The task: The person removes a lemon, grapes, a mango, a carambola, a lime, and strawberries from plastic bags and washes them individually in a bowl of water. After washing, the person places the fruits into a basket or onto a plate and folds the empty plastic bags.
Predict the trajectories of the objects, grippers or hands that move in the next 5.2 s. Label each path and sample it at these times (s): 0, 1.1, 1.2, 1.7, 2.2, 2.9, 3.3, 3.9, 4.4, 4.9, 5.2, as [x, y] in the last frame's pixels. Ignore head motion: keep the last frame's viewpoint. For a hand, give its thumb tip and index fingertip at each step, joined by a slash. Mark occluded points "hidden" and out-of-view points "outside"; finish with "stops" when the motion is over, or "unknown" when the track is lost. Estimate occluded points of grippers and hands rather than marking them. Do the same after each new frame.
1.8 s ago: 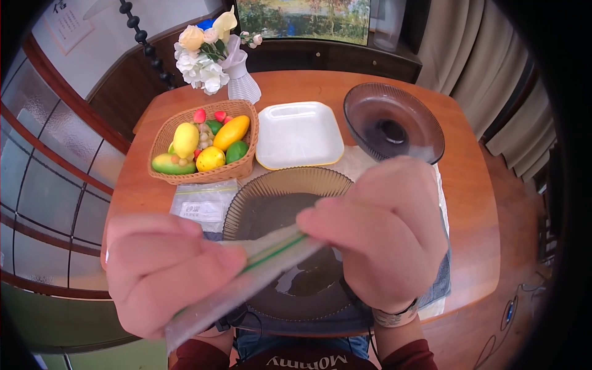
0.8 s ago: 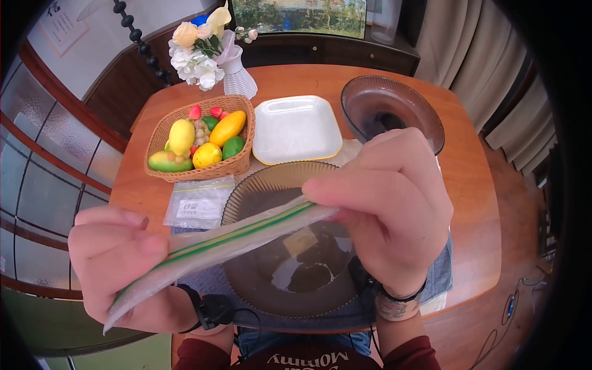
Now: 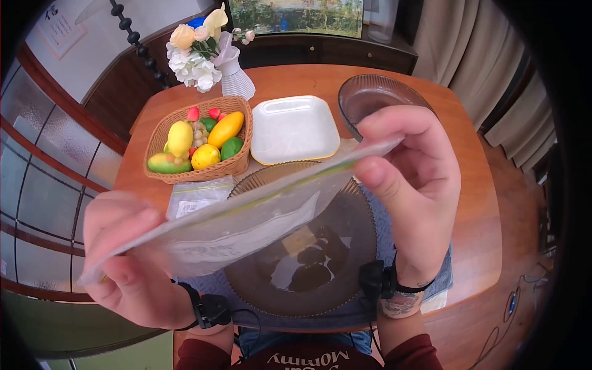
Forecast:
clear zip bag with green seal: [250, 222] [274, 173] [268, 167] [257, 135] [274, 146] [281, 162] [281, 157] [283, 156] [288, 142] [283, 136] [276, 134]
left hand: [108, 276]/[154, 214] [185, 183]/[182, 157] [186, 177]/[184, 158] [126, 156]/[166, 131] [167, 158]/[197, 153] [169, 177]/[169, 129] [225, 190]/[194, 120] [183, 163]/[189, 118] [247, 190]/[209, 120] [204, 166]/[172, 113] [190, 152]/[160, 108]
right hand: [349, 178]/[363, 133] [438, 125]/[410, 101] [433, 124]/[388, 84] [355, 142]/[332, 148] [391, 108]/[358, 124] [405, 146]/[366, 79] [364, 136]/[360, 74] [358, 141]/[338, 134] [373, 116]/[352, 104] [379, 117]/[348, 116] [372, 128]/[344, 125]

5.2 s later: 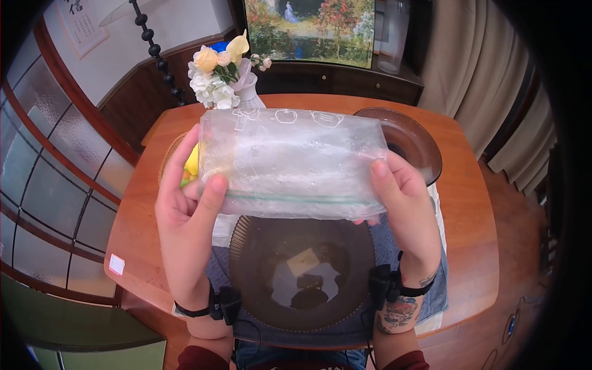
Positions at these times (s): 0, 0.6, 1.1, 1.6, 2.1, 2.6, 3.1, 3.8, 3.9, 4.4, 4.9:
clear zip bag with green seal: [291, 164] [285, 154] [184, 214] [213, 219] [209, 216] [208, 218] [212, 221] stops
pale yellow lemon: [193, 161] [193, 161] [193, 161] [193, 161] [193, 161] [193, 161] [193, 161] [173, 151] [191, 172] [298, 281] [310, 265]
left hand: [222, 174]/[194, 131] [203, 170]/[183, 134] [150, 226]/[140, 209] [187, 227]/[170, 212] [235, 219]/[201, 205] [238, 221]/[202, 205] [202, 216]/[190, 205] [196, 158]/[169, 141] [213, 184]/[190, 168] [294, 291]/[290, 263] [305, 286]/[305, 264]
right hand: [372, 164]/[349, 160] [363, 177]/[353, 144] [395, 174]/[370, 140] [409, 168]/[387, 139] [395, 172]/[370, 156] [387, 172]/[363, 159] [394, 169]/[370, 157] [396, 172]/[372, 159] [375, 175]/[353, 160] [296, 285]/[291, 256] [306, 269]/[311, 244]

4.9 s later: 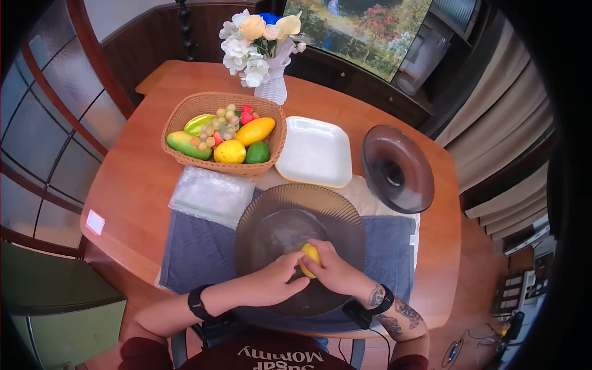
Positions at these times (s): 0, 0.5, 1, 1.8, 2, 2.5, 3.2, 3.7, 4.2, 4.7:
pale yellow lemon: [310, 260] [299, 249] [302, 263] [306, 268] [311, 249] [297, 254] [299, 257] [290, 259] [298, 253] [305, 253]
left hand: [306, 280]/[304, 258] [303, 240]/[303, 238] [309, 246]/[312, 251] [298, 250]/[304, 241] [302, 243]/[306, 242] [296, 237]/[300, 236] [295, 240]/[300, 238] [294, 242]/[294, 236] [295, 241]/[299, 231] [302, 250]/[297, 243]
right hand: [305, 262]/[310, 238] [314, 241]/[302, 236] [312, 243]/[300, 242] [302, 257]/[307, 245] [316, 243]/[316, 236] [299, 258]/[305, 264] [307, 252]/[307, 242] [299, 262]/[309, 255] [295, 261]/[305, 236] [300, 261]/[318, 245]

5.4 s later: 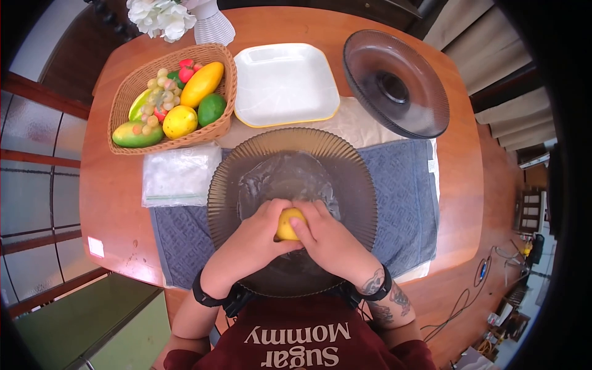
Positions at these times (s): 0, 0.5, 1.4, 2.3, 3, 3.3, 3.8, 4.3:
pale yellow lemon: [291, 224] [285, 214] [281, 213] [284, 223] [284, 218] [300, 213] [295, 216] [288, 218]
left hand: [301, 240]/[288, 207] [285, 204]/[279, 208] [260, 182]/[287, 202] [288, 205]/[274, 216] [295, 225]/[282, 200] [280, 206]/[270, 187] [305, 226]/[288, 203] [296, 220]/[282, 199]
right hand: [301, 219]/[303, 200] [294, 226]/[299, 204] [305, 219]/[300, 202] [284, 230]/[287, 197] [296, 234]/[302, 193] [294, 237]/[309, 186] [287, 244]/[302, 198] [299, 234]/[312, 227]

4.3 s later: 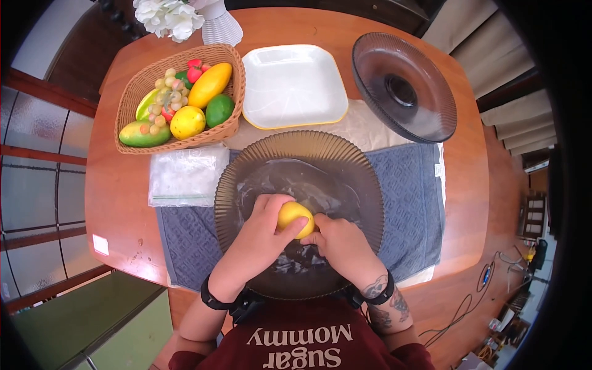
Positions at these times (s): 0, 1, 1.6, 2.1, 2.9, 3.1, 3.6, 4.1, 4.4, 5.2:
pale yellow lemon: [295, 220] [289, 208] [292, 213] [311, 208] [286, 210] [296, 219] [308, 216] [291, 212] [309, 232] [319, 215]
left hand: [303, 223]/[289, 201] [300, 219]/[279, 193] [299, 230]/[290, 194] [283, 219]/[277, 220] [301, 222]/[281, 192] [304, 228]/[293, 196] [300, 238]/[291, 207] [307, 233]/[286, 192] [323, 255]/[310, 212] [280, 204]/[280, 180]
right hand: [305, 236]/[319, 230] [309, 231]/[319, 227] [307, 224]/[307, 192] [299, 230]/[330, 220] [319, 230]/[321, 212] [307, 238]/[304, 193] [301, 220]/[327, 232] [325, 205]/[315, 198] [316, 207]/[300, 204] [327, 197]/[323, 193]

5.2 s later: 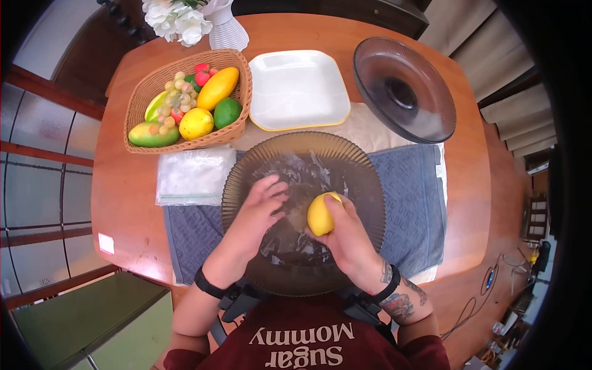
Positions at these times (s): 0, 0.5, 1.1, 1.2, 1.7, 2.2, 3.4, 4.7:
pale yellow lemon: [323, 214] [314, 231] [288, 209] [296, 213] [296, 235] [315, 220] [309, 222] [286, 200]
left hand: [285, 203]/[286, 180] [318, 245]/[336, 202] [300, 224]/[288, 184] [306, 229]/[296, 186] [287, 203]/[288, 189] [321, 230]/[323, 199] [316, 245]/[316, 197] [296, 215]/[276, 179]
right hand: [330, 195]/[327, 193] [324, 198]/[301, 202] [331, 197]/[318, 188] [321, 199]/[306, 193] [305, 212]/[285, 228] [318, 203]/[295, 209] [318, 204]/[294, 215] [307, 212]/[291, 213]

